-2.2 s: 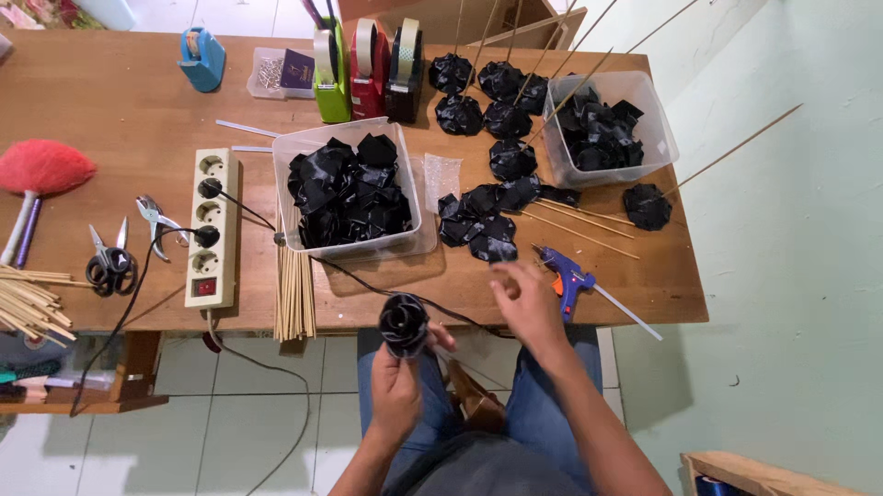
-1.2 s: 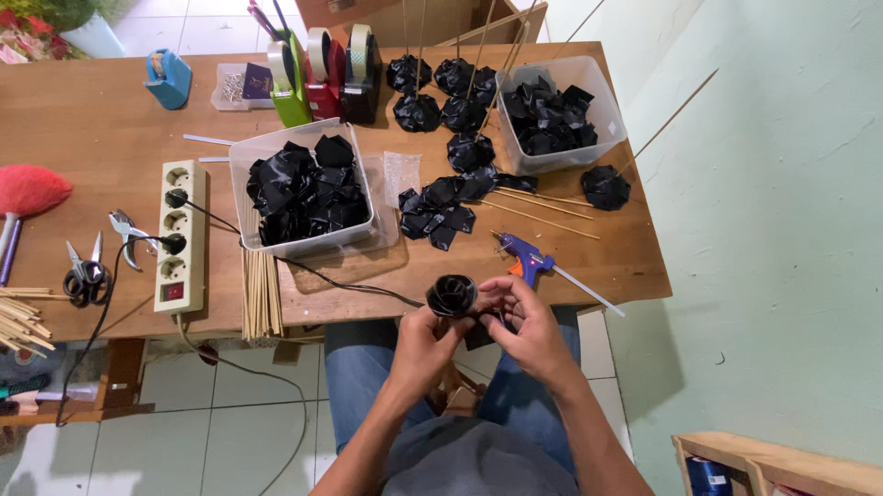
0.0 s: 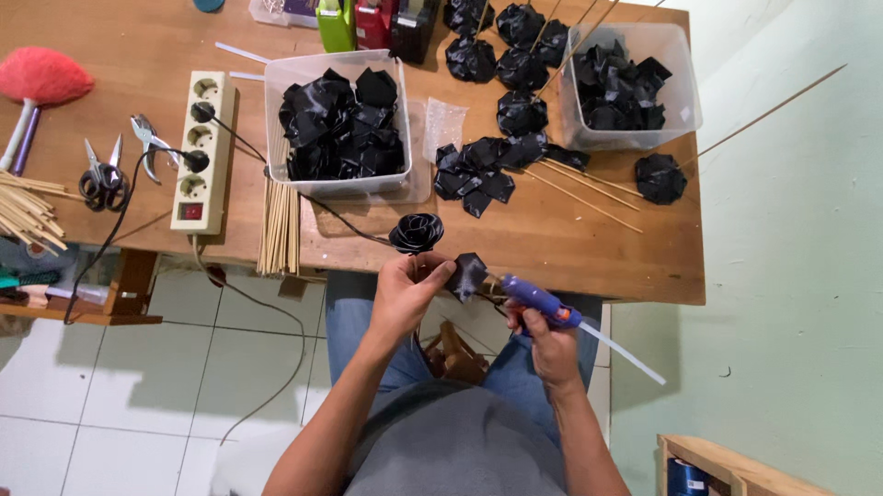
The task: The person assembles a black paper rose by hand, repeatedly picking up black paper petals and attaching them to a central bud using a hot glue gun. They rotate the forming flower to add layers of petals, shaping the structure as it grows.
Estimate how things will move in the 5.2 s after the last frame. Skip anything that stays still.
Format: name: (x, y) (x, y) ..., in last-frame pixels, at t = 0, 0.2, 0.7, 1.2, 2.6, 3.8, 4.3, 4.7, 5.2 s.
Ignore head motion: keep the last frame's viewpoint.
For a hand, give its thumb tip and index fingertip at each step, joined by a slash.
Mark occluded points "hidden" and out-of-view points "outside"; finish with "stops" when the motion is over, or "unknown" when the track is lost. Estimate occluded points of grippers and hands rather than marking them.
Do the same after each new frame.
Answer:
black paper rose on a stick: (415, 233) (420, 237) (423, 239) (414, 235) (491, 297) (617, 331) (545, 285) (537, 285) (511, 299)
blue hot glue gun: (541, 302) (520, 311) (517, 314) (528, 308) (562, 243) stops
black paper petal: (466, 274) (468, 276) (468, 275) (463, 272) (509, 353) (510, 276) (536, 261) (526, 263) hidden
left hand: (454, 265)/(454, 264) (454, 270)/(456, 267) (453, 270)/(457, 269) (452, 266)/(456, 263) (500, 343)/(496, 340) (490, 265)/(490, 258) (518, 269)/(519, 263) (511, 276)/(512, 268) (508, 272)/(531, 274)
right hand: (524, 311)/(511, 310) (496, 317)/(505, 325) (500, 316)/(511, 329) (510, 311)/(521, 331) (532, 299)/(523, 277) (622, 310)/(605, 312) (568, 280)/(554, 278) (560, 275)/(552, 277) (537, 276)/(531, 272)

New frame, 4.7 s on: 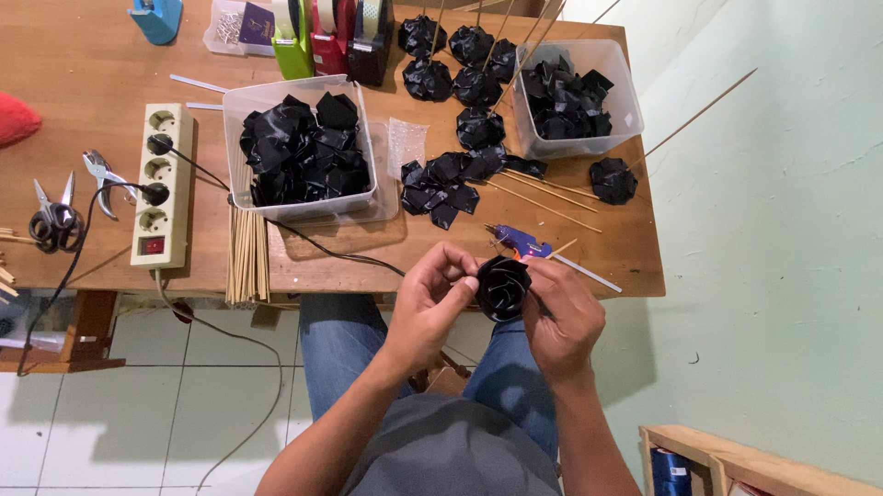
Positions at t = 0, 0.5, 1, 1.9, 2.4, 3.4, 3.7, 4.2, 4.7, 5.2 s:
black paper rose on a stick: (502, 288) (479, 303) (485, 303) (477, 315) (475, 317) (477, 281) (476, 282) (475, 281) (474, 293) (478, 336)
left hand: (477, 281)/(478, 274) (474, 277)/(496, 277) (465, 277)/(498, 281) (447, 294)/(500, 297) (454, 296)/(503, 296) (472, 304)/(468, 292) (467, 300)/(464, 302) (471, 297)/(469, 302) (472, 307)/(455, 277) (491, 344)/(486, 322)
right hand: (523, 276)/(516, 278) (502, 279)/(496, 276) (508, 285)/(505, 278) (499, 293)/(496, 285) (500, 296)/(489, 289) (496, 301)/(491, 301) (495, 300)/(491, 303) (493, 299)/(488, 305) (484, 303)/(484, 311) (481, 331)/(470, 327)

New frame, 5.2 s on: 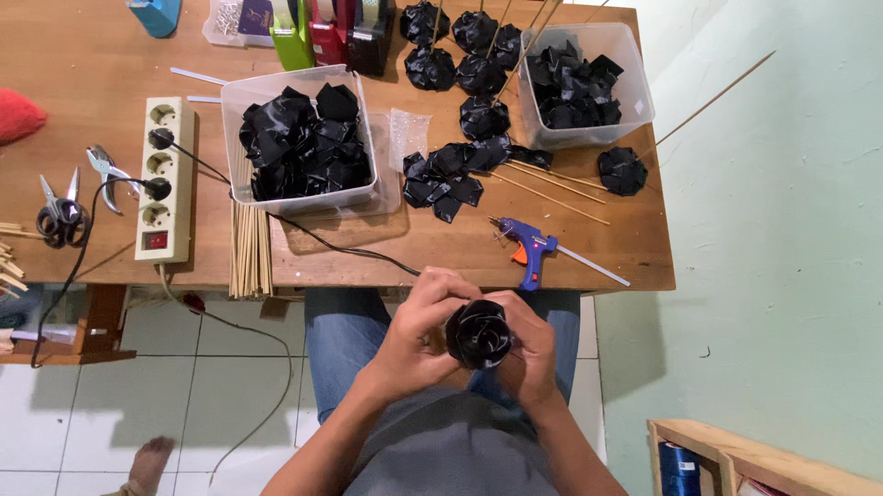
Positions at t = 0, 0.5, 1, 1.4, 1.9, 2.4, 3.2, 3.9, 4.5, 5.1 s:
black paper rose on a stick: (477, 333) (476, 347) (478, 350) (478, 349) (476, 352) (442, 308) (387, 252) (411, 246) (399, 244) (414, 253)
blue hot glue gun: (530, 241) (530, 241) (530, 241) (530, 241) (530, 241) (530, 241) (530, 241) (529, 242) (537, 267) (494, 303)
black paper petal: (447, 208) (447, 208) (447, 208) (447, 208) (447, 208) (447, 208) (447, 243) (453, 274) (447, 271) (453, 275)
left hand: (490, 341)/(486, 319) (491, 351)/(490, 326) (483, 342)/(487, 332) (484, 343)/(487, 332) (486, 345)/(487, 334) (444, 316)/(450, 303) (416, 276)/(417, 277) (437, 269)/(440, 271) (430, 268)/(436, 263) (436, 273)/(434, 283)
right hand: (481, 329)/(470, 323) (470, 325)/(462, 329) (467, 325)/(466, 329) (469, 322)/(465, 328) (498, 333)/(463, 327) (458, 333)/(453, 322) (462, 248)/(460, 234) (519, 275)/(542, 269) (519, 286)/(514, 277) (482, 307)/(491, 320)

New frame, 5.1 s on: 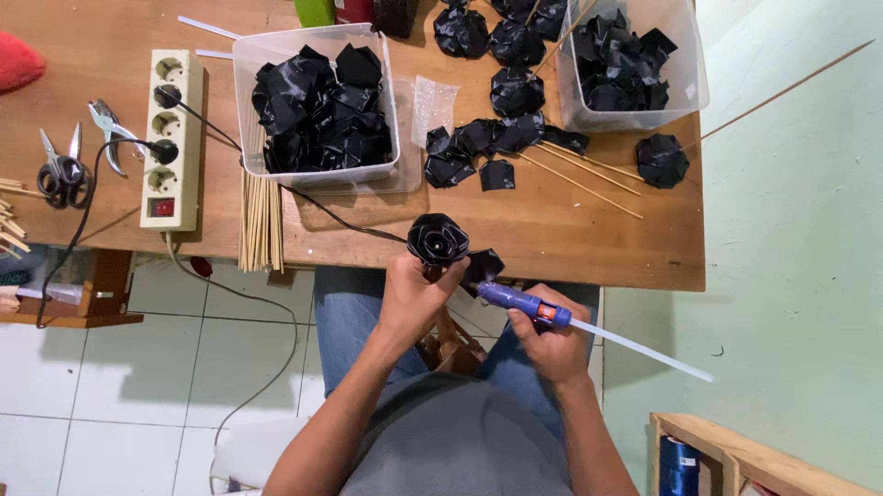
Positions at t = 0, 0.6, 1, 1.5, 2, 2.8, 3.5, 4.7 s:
black paper rose on a stick: (437, 240) (422, 235) (425, 239) (448, 252) (454, 259) (536, 330) (597, 293) (516, 323)
blue hot glue gun: (526, 304) (532, 306) (545, 296) (552, 290) (558, 234) stops
black paper petal: (481, 270) (471, 262) (473, 266) (482, 277) (493, 302) (536, 410) (475, 289) (496, 306)
left hand: (460, 263)/(457, 273) (448, 256)/(426, 284) (458, 255)/(433, 287) (463, 266)/(443, 289) (474, 288)/(441, 310) (525, 381)/(483, 360) (459, 278)/(461, 272) (485, 302)/(479, 305)
right hand: (508, 304)/(515, 317) (519, 307)/(528, 321) (530, 298)/(541, 319) (536, 290)/(547, 313) (549, 255)/(550, 243) (501, 359)/(483, 324) (559, 298)/(554, 286) (520, 313)/(514, 328)

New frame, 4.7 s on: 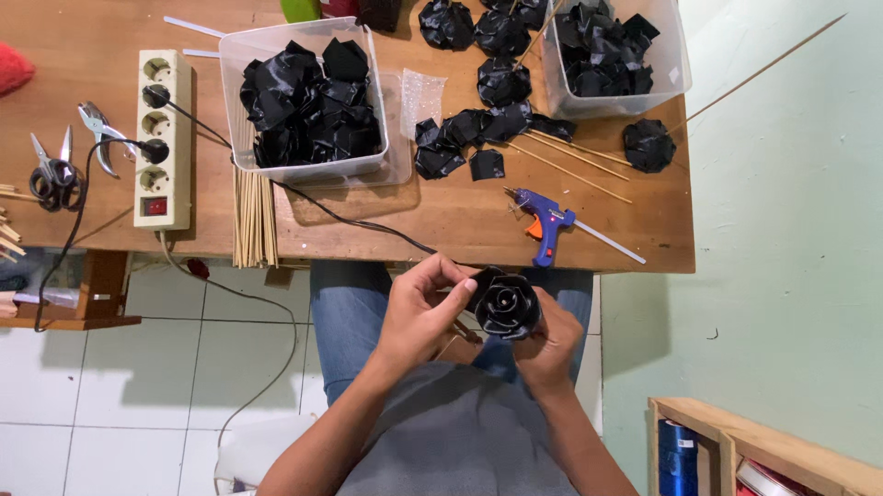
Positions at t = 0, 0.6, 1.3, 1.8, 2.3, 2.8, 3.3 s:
black paper rose on a stick: (506, 306) (491, 303) (473, 317) (459, 325) (470, 299) (468, 292) (472, 288)
left hand: (475, 286)/(470, 289) (471, 286)/(470, 289) (468, 308)/(481, 292) (459, 312)/(467, 309) (454, 292)/(467, 292) (458, 280)/(460, 287) (463, 280)/(477, 268)
right hand: (509, 296)/(504, 312) (492, 300)/(492, 300) (487, 304)/(480, 299) (483, 312)/(471, 308) (488, 300)/(488, 291) stops

